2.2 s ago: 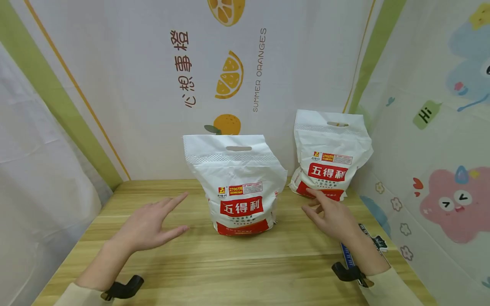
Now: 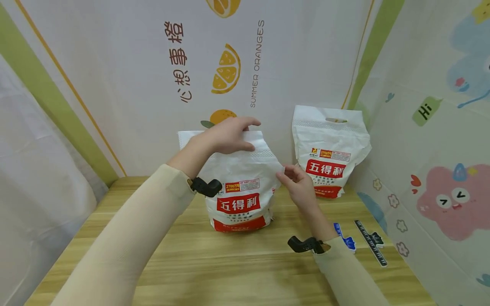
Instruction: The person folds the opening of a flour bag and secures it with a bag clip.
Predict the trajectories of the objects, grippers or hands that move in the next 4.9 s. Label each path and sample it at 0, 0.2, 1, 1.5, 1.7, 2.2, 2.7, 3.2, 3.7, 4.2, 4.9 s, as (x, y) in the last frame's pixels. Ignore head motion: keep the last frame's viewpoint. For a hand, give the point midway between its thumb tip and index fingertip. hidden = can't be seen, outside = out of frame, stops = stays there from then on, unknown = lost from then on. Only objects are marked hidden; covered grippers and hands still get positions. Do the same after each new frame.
left hand: (254, 137) (254, 137) (249, 139) (251, 150) (252, 157) (251, 162) (242, 164) stops
right hand: (275, 171) (275, 170) (275, 169) (275, 173) (273, 175) (271, 175) (266, 178) (263, 178) (262, 179) (255, 175) (258, 175)

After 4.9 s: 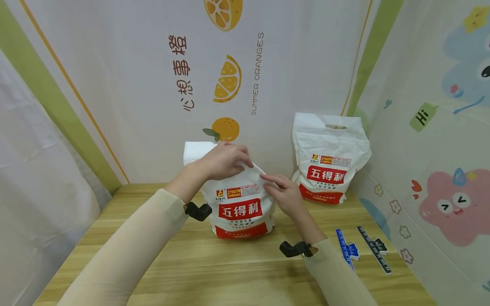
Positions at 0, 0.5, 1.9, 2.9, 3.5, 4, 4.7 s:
left hand: (244, 169) (241, 168) (242, 166) (245, 166) (243, 162) (241, 160) (244, 163)
right hand: (259, 180) (265, 185) (266, 184) (261, 180) (261, 181) (262, 182) (253, 171)

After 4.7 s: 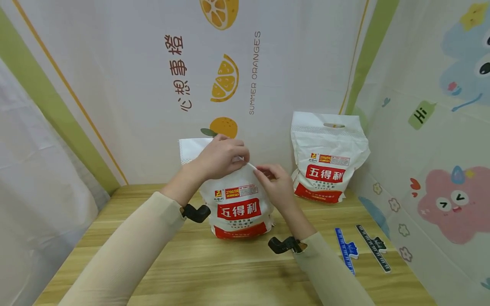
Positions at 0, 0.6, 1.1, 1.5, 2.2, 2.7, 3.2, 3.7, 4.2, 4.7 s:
left hand: (242, 163) (242, 164) (241, 163) (241, 162) (237, 168) (235, 167) (234, 166) (232, 175) (232, 172) (233, 170)
right hand: (251, 171) (257, 177) (271, 187) (270, 186) (265, 189) (268, 189) (268, 190) (268, 194) (303, 198) (338, 220)

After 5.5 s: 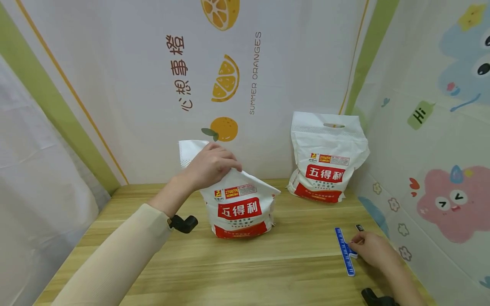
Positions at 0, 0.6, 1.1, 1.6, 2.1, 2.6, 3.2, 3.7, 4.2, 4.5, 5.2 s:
blue bag clip: (347, 251) (344, 252) (341, 239) (338, 220) (337, 203) (328, 189) (313, 182) (284, 174) (268, 176) (263, 176) (257, 176)
right hand: (348, 247) (344, 246) (343, 231) (342, 216) (342, 201) (334, 192) (320, 186) (290, 177) (273, 178) (269, 180) (262, 179)

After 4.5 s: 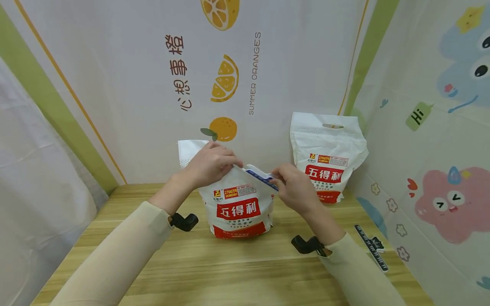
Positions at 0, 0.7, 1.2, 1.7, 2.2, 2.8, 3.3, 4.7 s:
blue bag clip: (263, 177) (256, 176) (251, 175) (251, 173) (254, 176) (260, 176) stops
left hand: (234, 167) (234, 166) (234, 166) (234, 167) (235, 166) (237, 166) (240, 160) (222, 145)
right hand: (268, 180) (261, 179) (256, 178) (256, 177) (263, 180) (274, 191) stops

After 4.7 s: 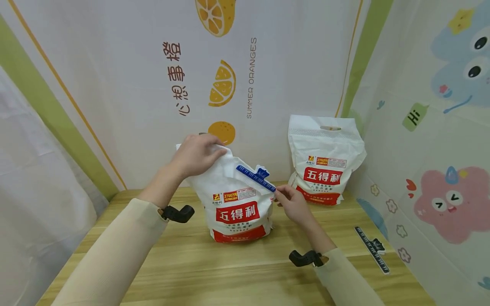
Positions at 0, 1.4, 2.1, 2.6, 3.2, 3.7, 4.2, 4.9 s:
left hand: (220, 149) (182, 158) (191, 189) (190, 188) (189, 182) (203, 190) (209, 195) (218, 205)
right hand: (271, 192) (272, 192) (273, 193) (273, 192) (263, 187) (265, 191) (265, 195) (253, 204)

